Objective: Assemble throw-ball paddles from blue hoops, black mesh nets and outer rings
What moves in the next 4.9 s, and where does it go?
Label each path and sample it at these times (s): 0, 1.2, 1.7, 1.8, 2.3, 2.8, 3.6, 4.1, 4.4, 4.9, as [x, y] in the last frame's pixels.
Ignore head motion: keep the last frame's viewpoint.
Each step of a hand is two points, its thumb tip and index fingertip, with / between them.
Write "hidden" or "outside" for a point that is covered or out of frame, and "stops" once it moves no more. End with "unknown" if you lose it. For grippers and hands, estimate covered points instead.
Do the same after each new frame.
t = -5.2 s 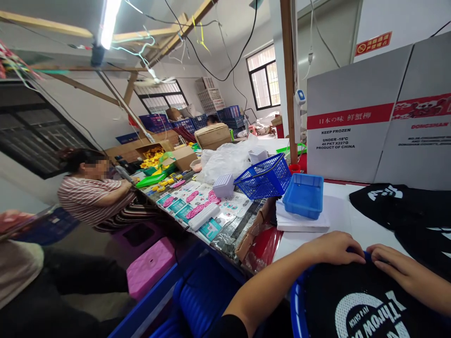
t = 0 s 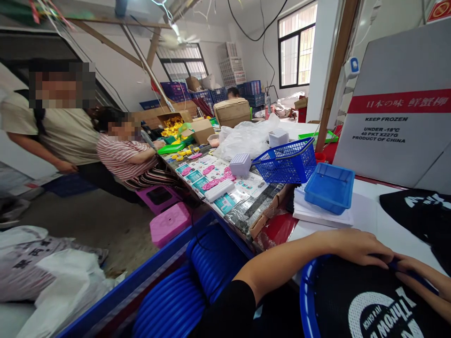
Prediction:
blue plastic hoop: [379, 312] [378, 311] [379, 313] [379, 314] [378, 314] [387, 322] outside outside outside outside
black Throw Ball mesh net: [381, 313] [381, 313] [382, 313] [381, 314] [379, 315] [385, 322] [372, 330] [374, 333] [371, 331] [380, 329]
left hand: [389, 270]/[383, 269] [390, 261]/[389, 262] [390, 263]/[388, 264] [390, 263]/[388, 264] [389, 260]/[388, 261] [385, 258]/[383, 256] [379, 252]/[374, 255] [390, 267]/[392, 270] [386, 266]/[388, 269] [379, 255]/[374, 252]

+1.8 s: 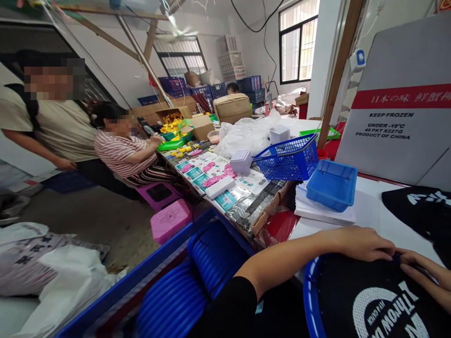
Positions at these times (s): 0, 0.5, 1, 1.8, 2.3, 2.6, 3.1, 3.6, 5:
blue plastic hoop: [381, 310] [379, 310] [388, 318] [370, 335] outside [371, 337] [380, 336] [377, 336] outside
black Throw Ball mesh net: [382, 310] [381, 310] [386, 318] [374, 325] [376, 329] [373, 327] [382, 325] [380, 325] outside
left hand: [393, 260]/[391, 261] [392, 258]/[390, 258] [388, 255]/[385, 253] [381, 250]/[377, 252] [393, 265]/[395, 267] [388, 264]/[391, 266] [382, 252]/[377, 249] [386, 251]/[384, 255] [385, 273]/[378, 261]
right hand: [400, 268]/[398, 264] [401, 266]/[400, 265] [396, 257]/[398, 263] [400, 260]/[394, 260] [401, 260]/[399, 267] [399, 261]/[397, 267] [395, 262]/[393, 262] [394, 255]/[390, 257] [419, 305]/[417, 293]

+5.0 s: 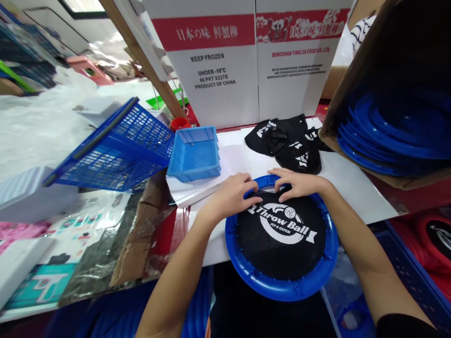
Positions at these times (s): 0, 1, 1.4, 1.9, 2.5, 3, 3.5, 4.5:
left hand: [260, 201]/[256, 195] [256, 191]/[255, 192] [262, 215]/[262, 198] [258, 202]/[254, 202] [250, 191]/[249, 194] [250, 189]/[249, 193] [250, 189]/[248, 191] [257, 188]/[257, 187]
right hand: [279, 203]/[277, 197] [275, 186]/[274, 187] [274, 183]/[273, 185] [274, 199]/[272, 195] [272, 184]/[272, 186] [271, 182]/[268, 184] [273, 181]/[271, 186] [267, 183]/[266, 185]

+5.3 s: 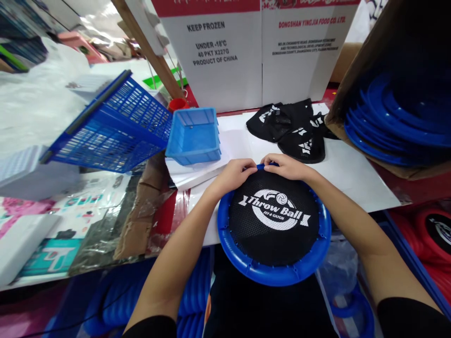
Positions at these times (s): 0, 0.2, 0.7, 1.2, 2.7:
blue plastic hoop: [274, 223] [273, 222] [272, 221] [271, 221] [262, 217]
black Throw Ball mesh net: [274, 215] [273, 214] [272, 214] [271, 213] [265, 209]
left hand: [255, 168]/[256, 171] [256, 167]/[256, 171] [257, 168]/[259, 170] [261, 171]/[262, 172] [265, 181]/[263, 165]

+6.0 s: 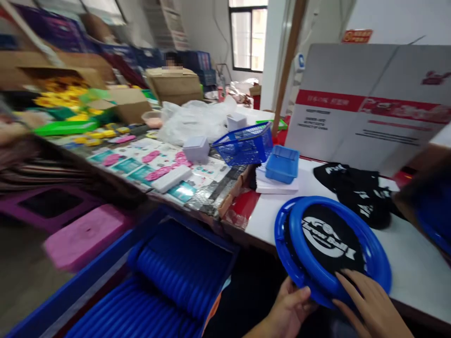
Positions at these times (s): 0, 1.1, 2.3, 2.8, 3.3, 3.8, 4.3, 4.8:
blue plastic hoop: [330, 253] [333, 269] [330, 270] [326, 270] [324, 269] stops
black Throw Ball mesh net: [330, 240] [334, 246] [332, 251] [327, 253] stops
blue outer ring: hidden [334, 258] [331, 260] [326, 262] stops
left hand: [307, 284]/[305, 271] outside/[343, 288] outside/[361, 304] outside/[354, 297] outside/[357, 304] outside/[355, 297] outside/[360, 296] outside/[353, 293]

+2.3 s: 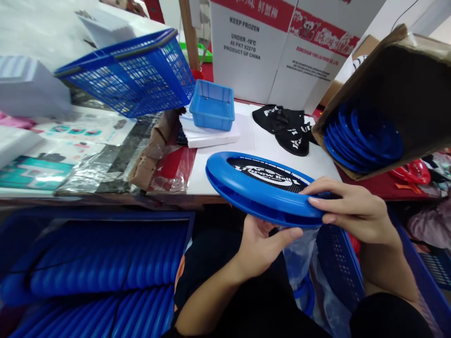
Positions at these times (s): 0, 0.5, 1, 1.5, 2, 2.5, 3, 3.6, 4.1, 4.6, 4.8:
blue plastic hoop: [268, 192] [264, 194] [263, 194] [261, 192] [263, 192] [262, 192] [255, 192] [253, 190] [255, 195] [260, 215] [274, 227]
black Throw Ball mesh net: [268, 177] [264, 180] [263, 179] [263, 178] [264, 178] [263, 179] [256, 187] [254, 189] [256, 196] [266, 207] [274, 216]
blue outer ring: [268, 184] [264, 188] [262, 187] [262, 186] [264, 185] [262, 188] [255, 190] [253, 189] [255, 194] [258, 211] [274, 227]
left hand: [305, 230]/[290, 206] [302, 229]/[286, 204] [303, 231]/[288, 208] [301, 228]/[286, 203] [304, 229]/[290, 201] [295, 229]/[285, 202] [253, 216]/[244, 218] [245, 222]/[235, 210] [242, 226]/[236, 210] [232, 235]/[228, 223] [234, 238]/[253, 229]
right hand: [320, 224]/[307, 204] [316, 228]/[304, 208] [317, 230]/[303, 212] [315, 229]/[301, 210] [315, 229]/[303, 211] [309, 231]/[293, 216] [267, 233]/[258, 225] [293, 200]/[289, 201] [295, 200]/[291, 200] [313, 209]/[335, 194] [305, 231]/[293, 205]

